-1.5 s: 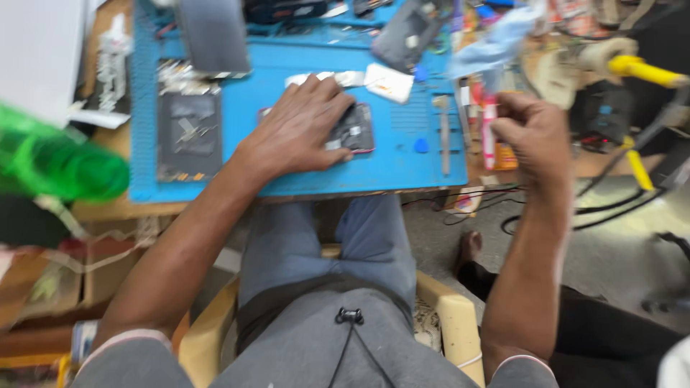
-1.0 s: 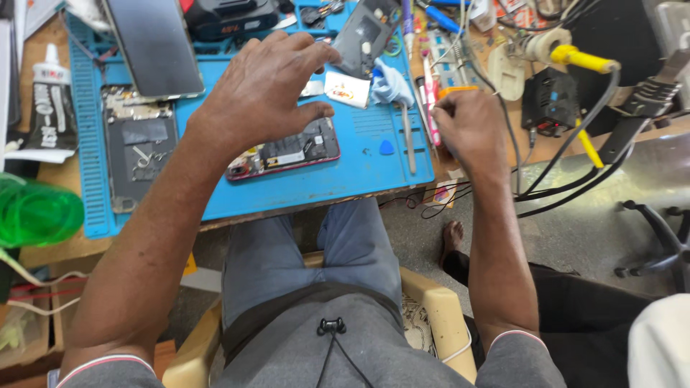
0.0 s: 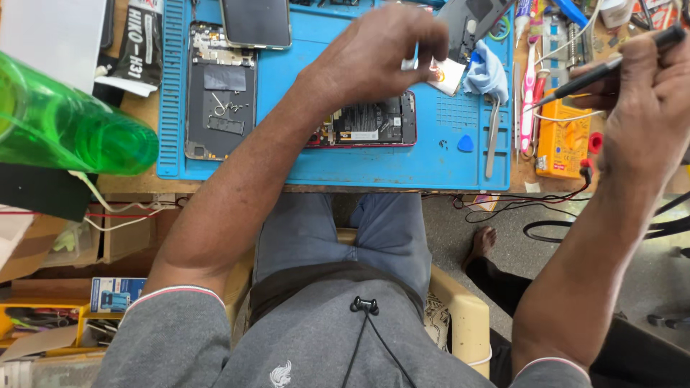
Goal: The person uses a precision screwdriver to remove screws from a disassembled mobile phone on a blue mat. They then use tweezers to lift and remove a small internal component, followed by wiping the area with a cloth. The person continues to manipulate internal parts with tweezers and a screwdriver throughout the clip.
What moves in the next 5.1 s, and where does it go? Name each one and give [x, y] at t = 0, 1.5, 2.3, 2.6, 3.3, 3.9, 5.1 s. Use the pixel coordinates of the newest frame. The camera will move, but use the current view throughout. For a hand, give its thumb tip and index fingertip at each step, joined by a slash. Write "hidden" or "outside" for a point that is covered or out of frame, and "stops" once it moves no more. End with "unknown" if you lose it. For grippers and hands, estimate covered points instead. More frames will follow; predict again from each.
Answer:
black and silver precision screwdriver: [609, 68] [463, 110] [471, 105] [470, 109] [468, 111] [501, 112] [534, 102]
curved metal tweezers: [492, 138] hidden hidden hidden hidden hidden [493, 109]
left hand: [429, 84]/[431, 59] [437, 142]/[478, 89] [438, 150]/[485, 74] [436, 141]/[477, 74] [431, 124]/[469, 73] [416, 139]/[427, 128] [393, 154]/[396, 77]
right hand: [624, 46]/[616, 51] [443, 128]/[466, 70] [439, 122]/[476, 77] [440, 124]/[482, 77] [446, 128]/[498, 73] [472, 123]/[572, 69] [480, 122]/[496, 102]

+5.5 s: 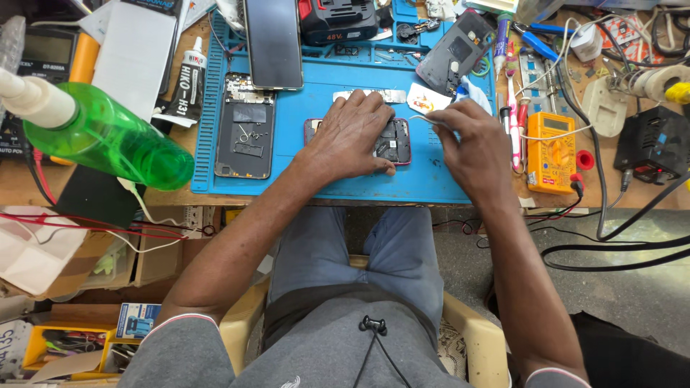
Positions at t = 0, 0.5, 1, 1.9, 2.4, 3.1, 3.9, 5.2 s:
curved metal tweezers: [433, 122] [424, 116] [434, 110] [476, 141] [479, 133] [477, 133] [487, 153] [499, 153]
small circuit board: hidden hidden hidden [440, 134] [366, 64] [370, 79] stops
left hand: [390, 180]/[389, 116] [389, 178]/[388, 117] [408, 117]/[391, 111] [415, 126]/[426, 117] [341, 53]/[350, 44] [330, 38]/[338, 33] outside/[361, 25] outside/[327, 15]
right hand: [437, 126]/[429, 117] [424, 119]/[417, 112] [442, 116]/[439, 103] [450, 149]/[465, 143] [469, 148]/[489, 129] [468, 148]/[483, 130] [545, 172]/[559, 149] [598, 233]/[587, 218]

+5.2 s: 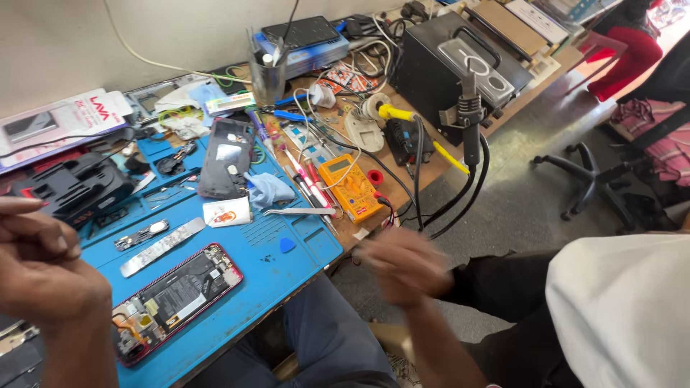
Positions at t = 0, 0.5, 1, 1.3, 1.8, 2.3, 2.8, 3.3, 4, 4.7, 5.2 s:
small green and white box: [231, 103] [231, 103] [231, 103] [231, 103] [231, 103] [231, 103] [231, 103] [231, 103] [210, 83] [65, 189] outside
left hand: outside/[48, 224] outside/[69, 221] outside outside outside outside outside outside outside [76, 188]/[43, 173] outside
right hand: [387, 225]/[377, 217] [402, 162]/[408, 143] unknown

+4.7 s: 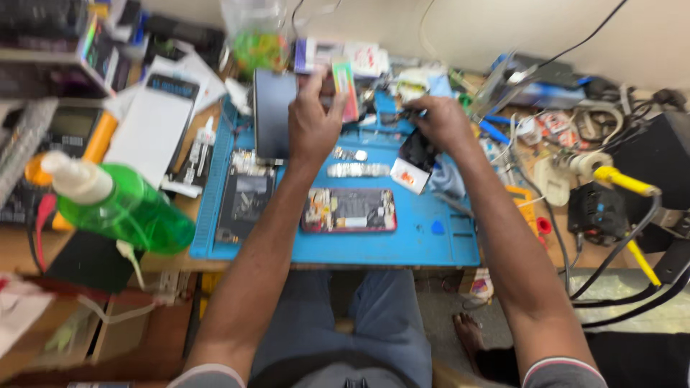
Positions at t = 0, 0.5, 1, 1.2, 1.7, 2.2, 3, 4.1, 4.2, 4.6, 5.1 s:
light blue cloth: [447, 178] [447, 178] [447, 178] [473, 164] [455, 173] [452, 165] stops
small green and white box: [345, 89] [301, 65] [323, 79] [323, 82] [364, 97] [390, 156] hidden [374, 160] stops
left hand: [345, 93]/[336, 71] [294, 75]/[289, 55] [338, 81]/[346, 75] [339, 81]/[347, 76] [365, 105]/[369, 89] [393, 151]/[401, 119] [412, 153]/[411, 152] [337, 215]/[328, 204] [335, 216]/[326, 205] [343, 224]/[333, 200] [345, 233]/[340, 186]
right hand: [412, 121]/[406, 105] [614, 234]/[559, 170] [455, 198]/[463, 180] [490, 165]/[489, 151] [440, 169]/[450, 160] [446, 146]/[449, 152] [448, 153]/[453, 143] [431, 228]/[426, 217] [440, 221]/[438, 211] [451, 214]/[450, 203] [482, 198]/[485, 188]

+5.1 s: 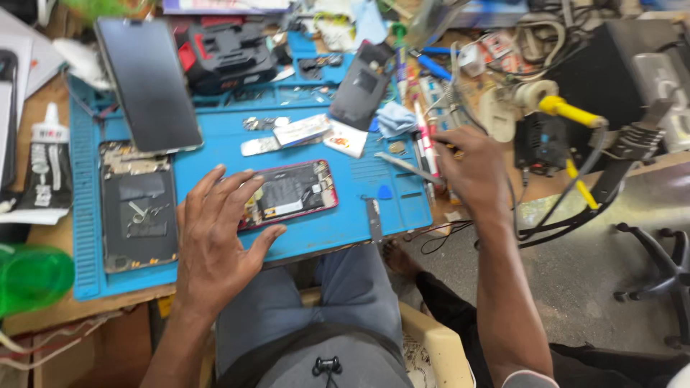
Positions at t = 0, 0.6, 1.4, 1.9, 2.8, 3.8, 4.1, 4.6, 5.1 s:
light blue cloth: [395, 119] [341, 182] [324, 190] [329, 191] [371, 163] stops
left hand: [284, 229]/[262, 177] [286, 225]/[277, 187] [283, 220]/[279, 193] [283, 222]/[279, 194] [275, 160]/[275, 152] [321, 165]/[322, 160] [322, 170]/[326, 161] [318, 215]/[306, 159] [302, 216]/[291, 161]
right hand: [435, 148]/[437, 135] [360, 180]/[345, 165] [329, 188]/[320, 176] [341, 185]/[334, 170] [401, 195]/[397, 186] [412, 218]/[413, 206] [412, 225]/[413, 214] [412, 199]/[415, 185] [434, 179]/[432, 165]

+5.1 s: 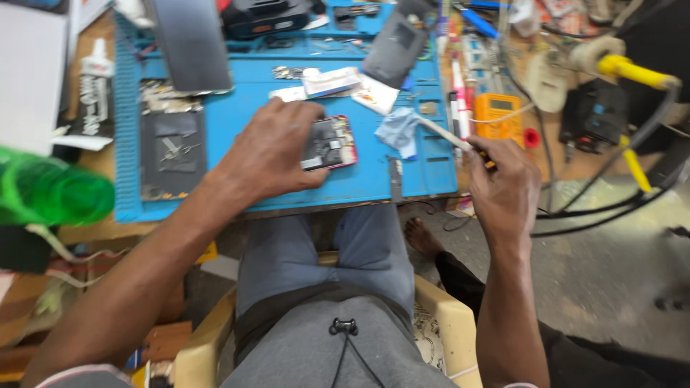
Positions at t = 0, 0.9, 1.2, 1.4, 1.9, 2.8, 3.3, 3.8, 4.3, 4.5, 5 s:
black and silver precision screwdriver: [454, 116] [454, 116] [454, 116] [454, 116] [454, 116] [462, 128] [478, 76] [377, 107] [368, 110] [350, 111] [367, 83]
curved metal tweezers: [448, 136] [382, 166] [369, 162] [367, 162] [386, 153] [430, 144] [430, 144] [430, 144] [430, 144] [430, 144] hidden
left hand: [323, 173]/[319, 114] [328, 182]/[323, 127] [328, 183]/[322, 127] [328, 182]/[321, 129] [327, 181]/[320, 127] [320, 196]/[305, 153] [323, 201]/[308, 146] [319, 194]/[303, 152] unknown
right hand: [468, 155]/[469, 139] [390, 174]/[383, 156] [377, 171]/[374, 157] [373, 172]/[371, 157] [399, 164]/[397, 150] [465, 125]/[478, 125] [471, 71]/[491, 47] [362, 121]/[401, 78] [351, 123]/[381, 81] [340, 125]/[349, 81] [350, 99]/[358, 54]

